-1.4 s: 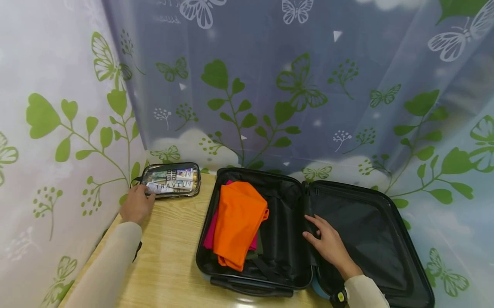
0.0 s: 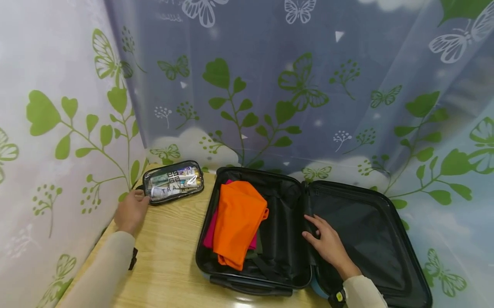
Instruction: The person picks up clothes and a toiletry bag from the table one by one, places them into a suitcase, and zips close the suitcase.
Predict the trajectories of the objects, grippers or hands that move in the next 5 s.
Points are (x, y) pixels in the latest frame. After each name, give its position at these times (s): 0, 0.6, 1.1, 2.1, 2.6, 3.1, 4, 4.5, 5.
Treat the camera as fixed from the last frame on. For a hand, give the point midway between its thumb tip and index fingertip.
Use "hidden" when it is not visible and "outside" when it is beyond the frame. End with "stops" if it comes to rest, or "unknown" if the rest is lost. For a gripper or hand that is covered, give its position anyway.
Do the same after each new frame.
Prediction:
clear toiletry bag with black trim: (174, 182) (175, 183) (179, 186) (181, 188) (182, 189) (183, 199) (181, 205) stops
left hand: (152, 192) (156, 195) (170, 205) (158, 186) (162, 194) (162, 206) (163, 200) (166, 199) (170, 199)

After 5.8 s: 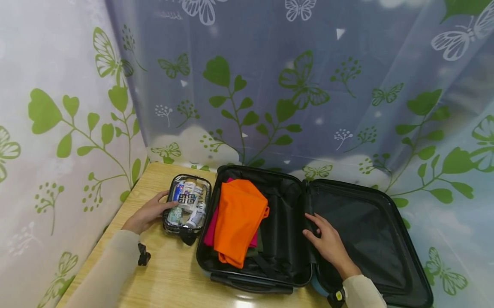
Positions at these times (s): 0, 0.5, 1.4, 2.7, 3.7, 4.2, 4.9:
clear toiletry bag with black trim: (187, 204) (185, 205) (176, 196) (206, 189) (238, 197) (255, 207) (271, 214)
left hand: (178, 194) (176, 194) (165, 185) (193, 176) (224, 182) (241, 190) (258, 196)

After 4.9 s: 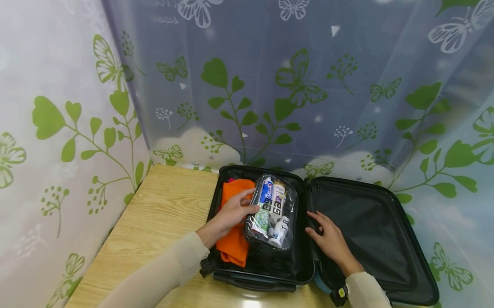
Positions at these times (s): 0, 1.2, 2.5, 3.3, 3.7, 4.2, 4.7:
clear toiletry bag with black trim: (272, 213) (284, 220) (286, 224) (281, 222) stops
left hand: (258, 195) (274, 204) (276, 203) (255, 198) (237, 194) (230, 197) (223, 200)

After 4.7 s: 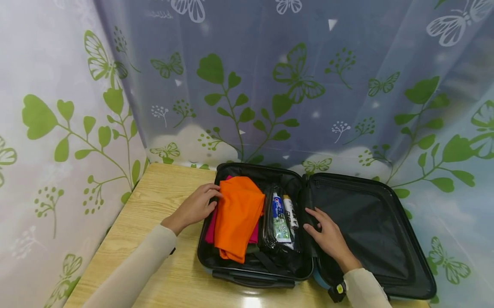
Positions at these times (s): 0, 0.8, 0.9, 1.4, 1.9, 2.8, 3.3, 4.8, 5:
blue hard-shell suitcase with black lining: (309, 228) (309, 229) (309, 228) (305, 229) (296, 229) (288, 230) stops
left hand: (221, 198) (215, 202) (215, 202) (210, 203) (201, 204) (193, 205) stops
right hand: (302, 213) (303, 213) (302, 213) (299, 213) (291, 215) (295, 217) (326, 220) (380, 228) (385, 228)

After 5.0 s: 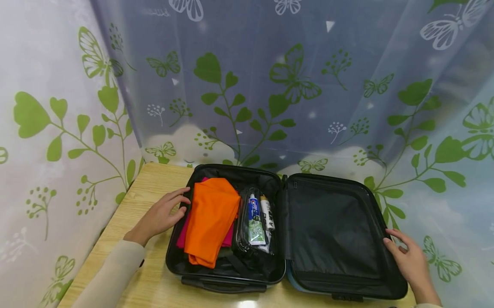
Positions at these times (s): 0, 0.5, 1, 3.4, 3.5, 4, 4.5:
blue hard-shell suitcase with black lining: (284, 229) (284, 229) (284, 229) (287, 223) (288, 223) (288, 220) (288, 216)
right hand: (379, 227) (385, 232) (380, 237) (406, 201) (406, 199) (397, 190) (375, 182)

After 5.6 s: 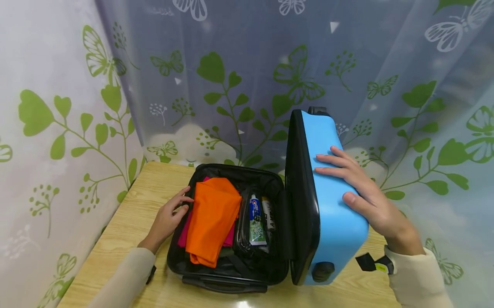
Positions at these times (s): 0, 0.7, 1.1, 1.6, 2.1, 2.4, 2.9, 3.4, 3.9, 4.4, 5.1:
blue hard-shell suitcase with black lining: (278, 213) (265, 212) (258, 210) (254, 211) (249, 212) (247, 213) (244, 217) stops
right hand: (324, 179) (290, 175) (273, 173) (246, 176) (226, 181) (215, 185) (196, 201) (184, 205) (182, 211) (180, 216) (183, 218)

